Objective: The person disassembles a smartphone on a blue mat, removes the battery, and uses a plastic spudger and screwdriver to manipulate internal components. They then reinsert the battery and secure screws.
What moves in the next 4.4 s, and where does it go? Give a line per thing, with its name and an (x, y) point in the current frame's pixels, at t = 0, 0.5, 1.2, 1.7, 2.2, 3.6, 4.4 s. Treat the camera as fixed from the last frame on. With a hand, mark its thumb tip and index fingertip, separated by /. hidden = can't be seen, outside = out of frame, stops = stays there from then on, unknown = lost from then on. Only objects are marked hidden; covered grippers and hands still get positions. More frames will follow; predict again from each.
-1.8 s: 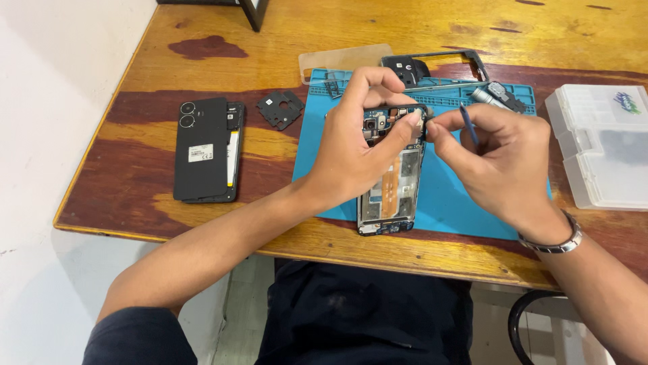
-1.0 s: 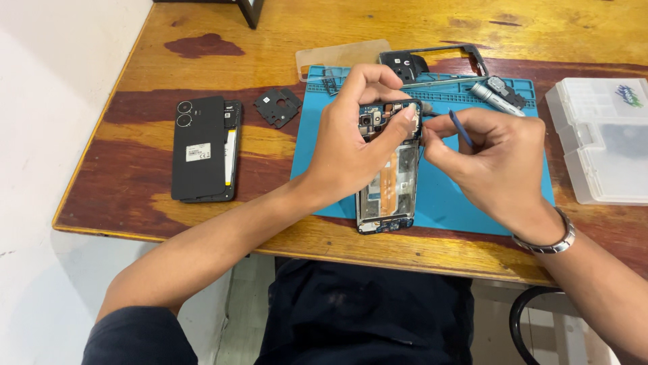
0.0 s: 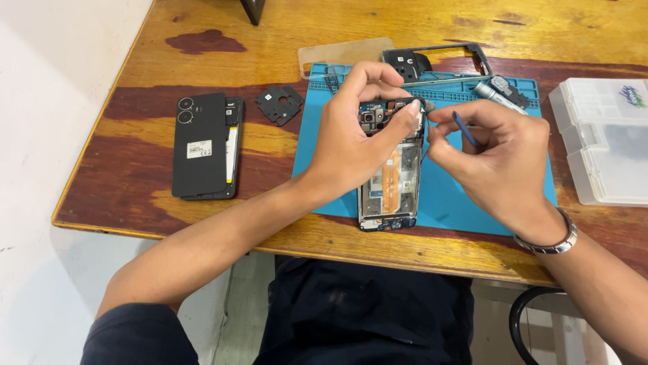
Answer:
blue plastic spudger: (466, 131) (466, 132) (465, 134) (465, 134) (464, 135) (480, 120) (490, 105)
left hand: (415, 111)/(399, 85) (418, 114)/(400, 84) (417, 111)/(401, 87) (421, 111)/(403, 84) (418, 114)/(400, 87) (422, 121)/(396, 98) (423, 118)/(391, 103)
right hand: (436, 134)/(436, 117) (435, 134)/(435, 117) (436, 133)/(436, 115) (439, 132)/(436, 113) (437, 132)/(435, 114) (437, 125)/(433, 123) (444, 123)/(438, 129)

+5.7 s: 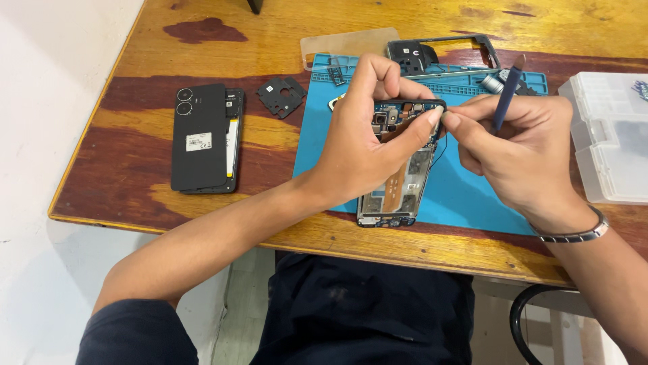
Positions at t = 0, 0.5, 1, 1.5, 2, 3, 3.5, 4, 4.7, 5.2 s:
opened smartphone chassis: (401, 165) (402, 163) (399, 158) (391, 156) (387, 149) stops
blue plastic spudger: (504, 101) (498, 96) (479, 130) (476, 130) (468, 111) (464, 109) (452, 112) stops
left hand: (435, 114)/(394, 100) (428, 112)/(393, 96) (428, 103)/(389, 91) (423, 100)/(383, 79) (415, 90)/(374, 73) (422, 99)/(385, 71) (413, 93)/(377, 69) (414, 92)/(375, 68) stops
right hand: (454, 118)/(449, 122) (456, 105)/(445, 114) (440, 120)/(443, 109) (441, 129)/(435, 119) (434, 131)/(430, 132) (429, 128)/(430, 133) (422, 137)/(419, 134) (423, 143)/(416, 137) (423, 135)/(421, 143) (423, 139)/(421, 144)

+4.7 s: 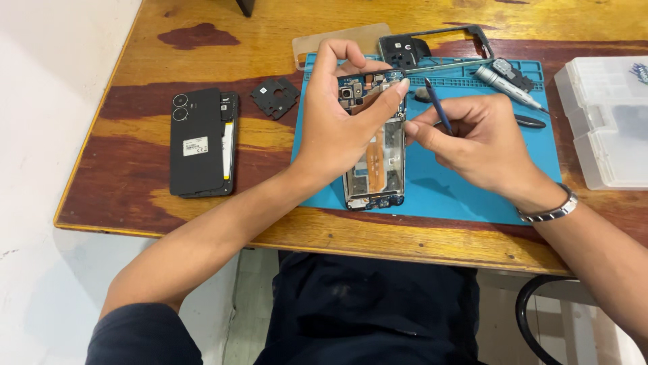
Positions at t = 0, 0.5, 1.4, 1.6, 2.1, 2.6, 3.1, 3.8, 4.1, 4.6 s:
left hand: (401, 89)/(363, 69) (402, 88)/(362, 67) (394, 83)/(354, 65) (393, 82)/(354, 66) (395, 81)/(356, 64) (398, 83)/(360, 71) (398, 90)/(361, 68) (402, 101)/(370, 67) stops

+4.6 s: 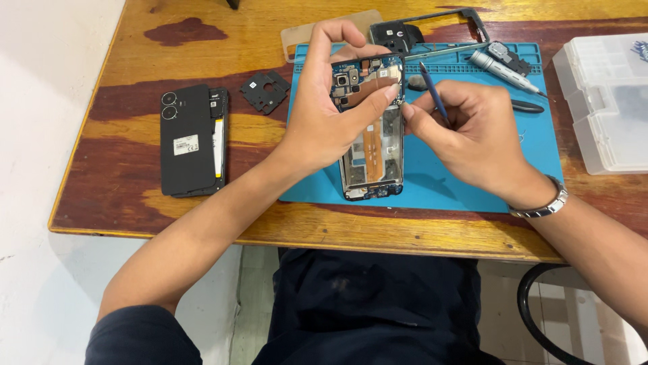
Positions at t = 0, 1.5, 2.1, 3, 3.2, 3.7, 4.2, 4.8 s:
opened smartphone chassis: (371, 129) (377, 135) (379, 136) (380, 136) (379, 137) (380, 136) (384, 136) (378, 135)
blue plastic spudger: (436, 97) (461, 79) (466, 67) (471, 70) (469, 72) (472, 64) (479, 69) (463, 79)
left hand: (392, 93)/(360, 53) (406, 109)/(372, 56) (412, 116)/(378, 55) (412, 117)/(381, 58) (411, 114)/(381, 56) (411, 117)/(383, 59) (412, 116)/(384, 58) (406, 103)/(382, 54)
right hand: (408, 112)/(409, 123) (425, 87)/(422, 91) (434, 75)/(426, 98) (437, 76)/(431, 95) (432, 78)/(427, 94) (435, 73)/(430, 100) (435, 76)/(434, 101) (419, 98)/(422, 95)

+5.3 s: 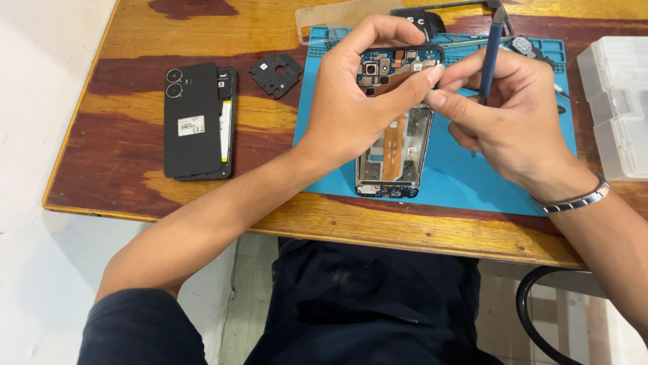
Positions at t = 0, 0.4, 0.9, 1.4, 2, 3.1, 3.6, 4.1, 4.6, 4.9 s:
blue plastic spudger: (487, 75) (489, 74) (487, 74) (485, 74) (484, 76) (476, 80) (478, 79) (485, 74) (465, 90) (455, 96)
left hand: (432, 78)/(417, 51) (434, 77)/(418, 50) (436, 81)/(418, 52) (434, 76)/(414, 49) (433, 76)/(402, 56) (431, 74)/(399, 56) (431, 79)/(401, 56) (430, 84)/(406, 47) (426, 77)/(397, 55) (428, 74)/(397, 54)
right hand: (437, 97)/(441, 88) (435, 101)/(441, 91) (434, 103)/(438, 91) (439, 93)/(435, 88) (442, 90)/(440, 94) (437, 93)/(436, 92) (440, 90)/(437, 95) (443, 88)/(439, 98) (423, 114)/(428, 93) (415, 102)/(433, 88)

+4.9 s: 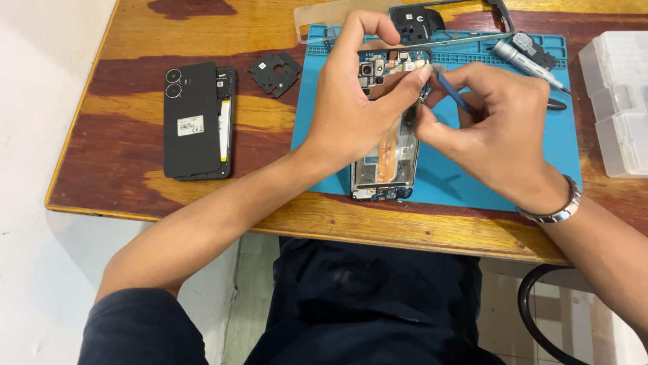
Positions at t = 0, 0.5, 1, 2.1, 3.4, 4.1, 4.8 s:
opened smartphone chassis: (389, 127) (389, 126) (388, 127) (389, 127) (405, 124) (423, 180) (416, 178)
blue plastic spudger: (454, 94) (465, 84) (469, 77) (475, 78) (462, 91) (433, 144) (479, 66)
white phone battery with yellow edges: hidden hidden hidden hidden hidden (376, 91) (379, 71)
left hand: (426, 72)/(394, 53) (423, 71)/(394, 51) (426, 78)/(398, 42) (423, 84)/(393, 47) (372, 42)/(386, 48) (366, 80)/(352, 78) (378, 95)/(378, 43)
right hand: (414, 100)/(431, 86) (432, 103)/(429, 89) (431, 103)/(428, 97) (437, 96)/(428, 100) (423, 117)/(420, 87) (424, 174)/(414, 151) (479, 78)/(479, 64)

